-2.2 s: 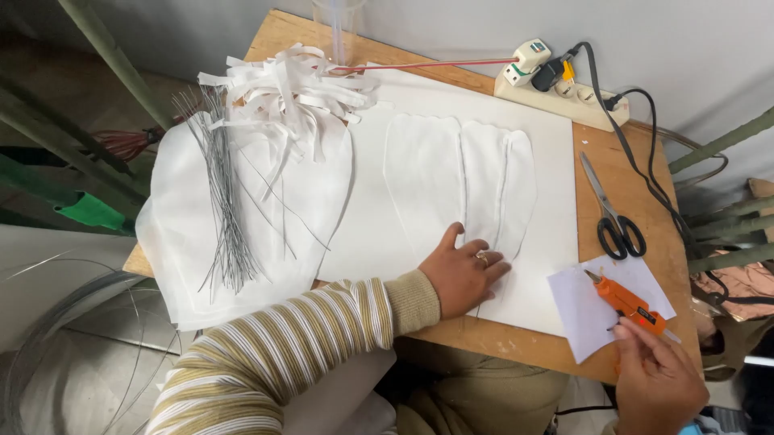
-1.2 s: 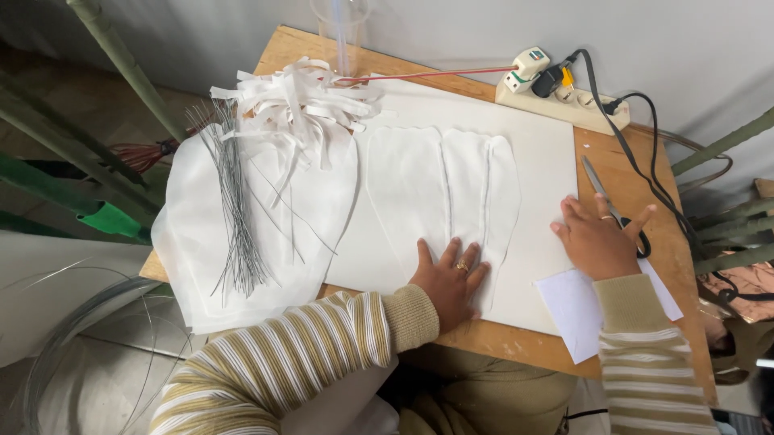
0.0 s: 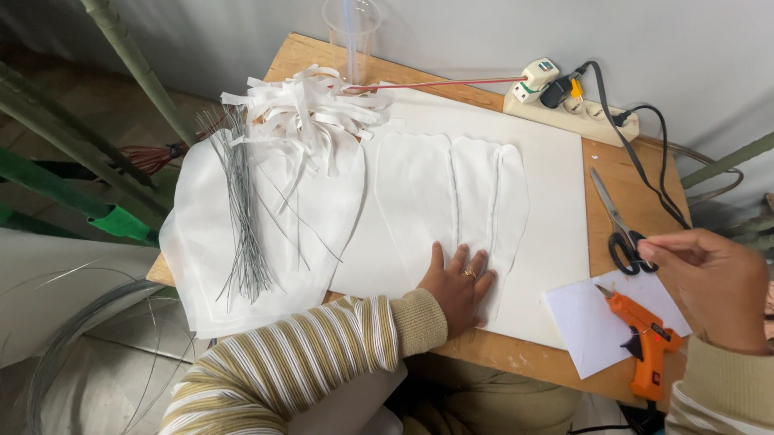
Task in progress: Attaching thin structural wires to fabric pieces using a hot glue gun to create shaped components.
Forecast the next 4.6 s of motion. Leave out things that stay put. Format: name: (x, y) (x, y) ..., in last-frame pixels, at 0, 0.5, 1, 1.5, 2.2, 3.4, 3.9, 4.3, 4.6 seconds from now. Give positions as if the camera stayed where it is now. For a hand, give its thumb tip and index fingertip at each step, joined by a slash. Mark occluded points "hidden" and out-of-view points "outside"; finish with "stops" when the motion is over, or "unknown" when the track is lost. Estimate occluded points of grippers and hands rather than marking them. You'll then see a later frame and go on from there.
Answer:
left hand: (486, 322)/(493, 270) (504, 309)/(519, 265) (546, 381)/(559, 383) (556, 378)/(546, 391) (531, 401)/(523, 394) (560, 320)/(542, 332) (557, 351)/(565, 308) (557, 351)/(559, 347) (563, 351)/(530, 337)
right hand: (641, 246)/(651, 239) (611, 333)/(619, 333) (582, 385)/(588, 369) (543, 355)/(535, 323) (613, 332)/(622, 332) (612, 357)/(541, 342) (694, 370)/(581, 310) (655, 359)/(544, 317) (658, 369)/(543, 329)

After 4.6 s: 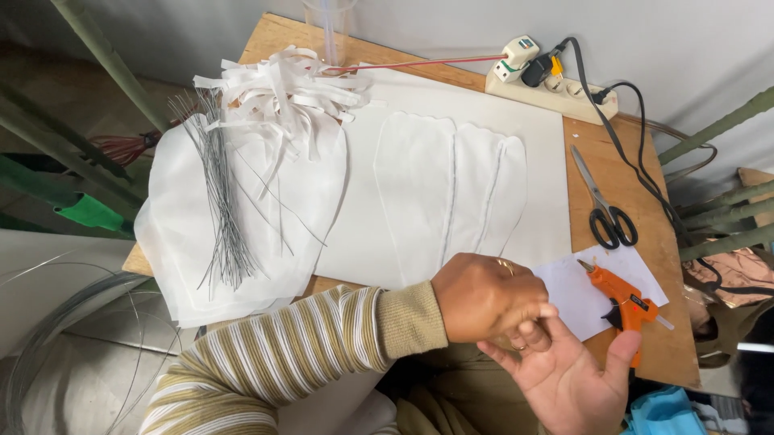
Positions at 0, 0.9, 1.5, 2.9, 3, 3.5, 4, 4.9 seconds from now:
left hand: (546, 319)/(514, 308) (544, 315)/(520, 326) (542, 368)/(543, 365) (488, 270)/(489, 232) (494, 251)/(492, 209) (448, 250)/(466, 211) (451, 253)/(464, 211) unknown
right hand: (637, 333)/(527, 301) (625, 423)/(570, 312) (639, 407)/(545, 360) (529, 167)/(513, 137) (526, 167)/(522, 132) (451, 309)/(467, 256) (469, 337)/(474, 287) (569, 305)/(587, 296)

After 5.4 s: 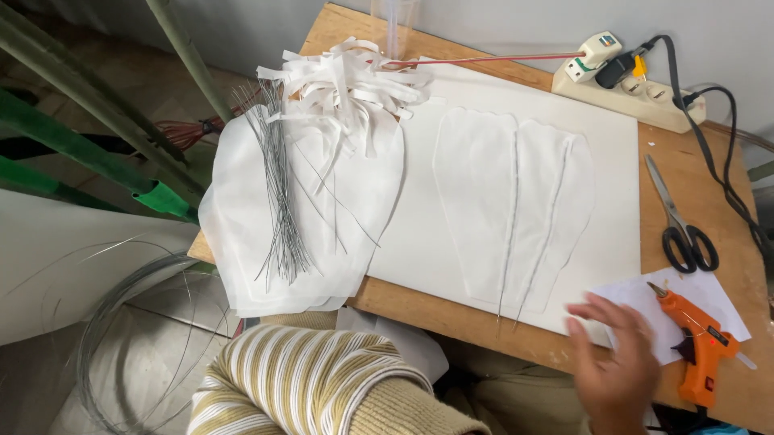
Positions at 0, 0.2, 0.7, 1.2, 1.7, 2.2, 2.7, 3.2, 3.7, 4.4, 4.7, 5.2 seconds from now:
single thin metal wire: (334, 198) (334, 198) (334, 196) (427, 237) (591, 212) (576, 195) (577, 194) (597, 195) (583, 207) (565, 200) (556, 207) (516, 230)
right hand: (573, 318)/(589, 298) (453, 287)/(454, 265) (378, 241)/(388, 249) (513, 338)/(512, 347) (571, 315)/(562, 321) (552, 305)/(542, 313) (550, 299)/(543, 294) (546, 300)/(539, 297) (546, 312)/(539, 308) (539, 342)/(536, 346) (538, 338)/(532, 334) (500, 372)/(497, 371)

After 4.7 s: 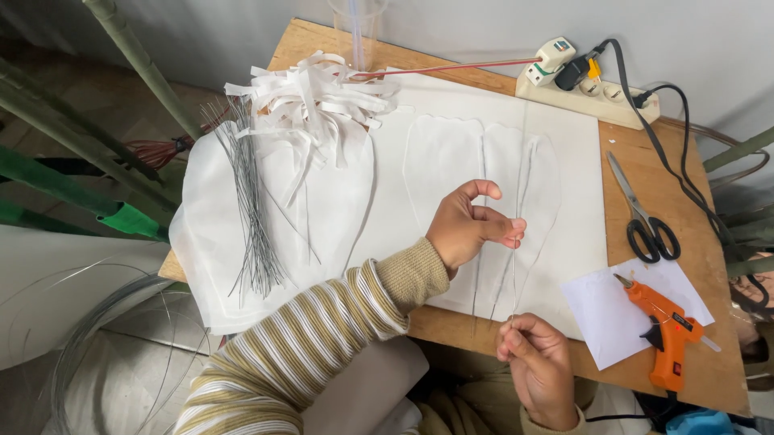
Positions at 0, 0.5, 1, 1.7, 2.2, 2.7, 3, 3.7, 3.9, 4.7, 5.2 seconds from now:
single thin metal wire: (518, 205) (482, 229) (477, 241) (455, 264) (453, 267) (461, 266) (476, 280) (507, 307) (503, 308) (512, 301) (509, 307)
left hand: (520, 225)/(499, 201) (480, 182)/(487, 171) (480, 177)/(480, 177) (454, 162)/(455, 165) (450, 170)/(455, 169) (460, 154)/(469, 153) (499, 195)/(499, 185) (551, 256)/(566, 261) (555, 266)/(567, 274) (549, 260)/(561, 266) (548, 258)/(560, 269)
right hand: (511, 333)/(505, 330) (477, 370)/(475, 369) (472, 379)/(470, 382) (457, 384)/(457, 388) (457, 385)/(457, 390) (465, 386)/(464, 392) (468, 385)/(466, 388) (599, 276)/(587, 257) (572, 250)/(570, 239) (567, 239)/(571, 230) (565, 237)/(568, 230)

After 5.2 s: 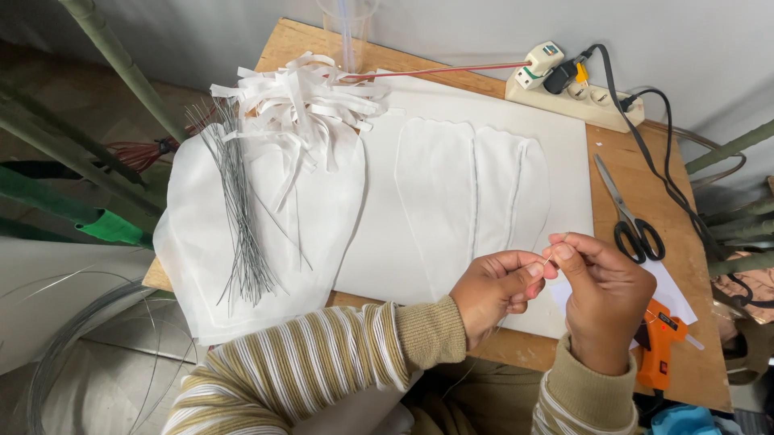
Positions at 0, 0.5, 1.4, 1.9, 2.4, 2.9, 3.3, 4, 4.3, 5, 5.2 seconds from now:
single thin metal wire: (504, 314) (504, 314) (477, 291) (484, 297) (480, 299) (491, 316) (471, 271) (462, 231) (453, 225) (446, 224) (446, 224)
left hand: (542, 265)/(554, 276) (543, 266)/(555, 275) (536, 247)/(533, 250) (526, 241)/(541, 258) (528, 239)/(532, 255) (550, 273)/(558, 284) (508, 211)/(503, 225) (386, 126)/(400, 160) (430, 182)/(437, 157) (428, 188)/(433, 168) (434, 190)/(435, 172)
right hand: (559, 244)/(562, 237) (566, 234)/(565, 232) (552, 261)/(538, 251) (558, 264)/(546, 266) (525, 284)/(527, 256) (578, 281)/(567, 266) (481, 329)/(463, 321) (490, 273)/(488, 255) (460, 249)/(456, 234) (451, 247)/(450, 231) (448, 247)/(450, 227)

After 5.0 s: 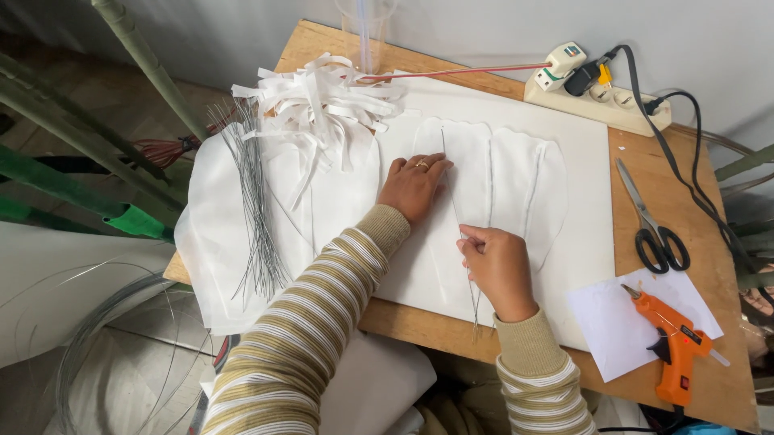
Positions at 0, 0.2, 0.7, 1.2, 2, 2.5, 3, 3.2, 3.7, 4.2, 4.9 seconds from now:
orange hot glue gun: (675, 325) (675, 325) (675, 325) (675, 325) (675, 325) (687, 328) (641, 285) (593, 209) (503, 127) (493, 129) (488, 130)
left hand: (441, 187)/(446, 167) (447, 189)/(448, 171) (446, 193)/(442, 176) (446, 194)/(442, 174) (456, 197)/(443, 168) (460, 200)/(443, 166) (459, 204)/(442, 166) stops
right hand: (462, 247)/(462, 230) (459, 247)/(462, 227) (462, 257)/(461, 235) (463, 295)/(467, 270) (668, 357)/(678, 374) (673, 359)/(692, 374) (633, 335)/(622, 287) (589, 252)/(569, 224) (508, 131)/(489, 147) (501, 135)/(483, 154) (498, 135)/(480, 155)

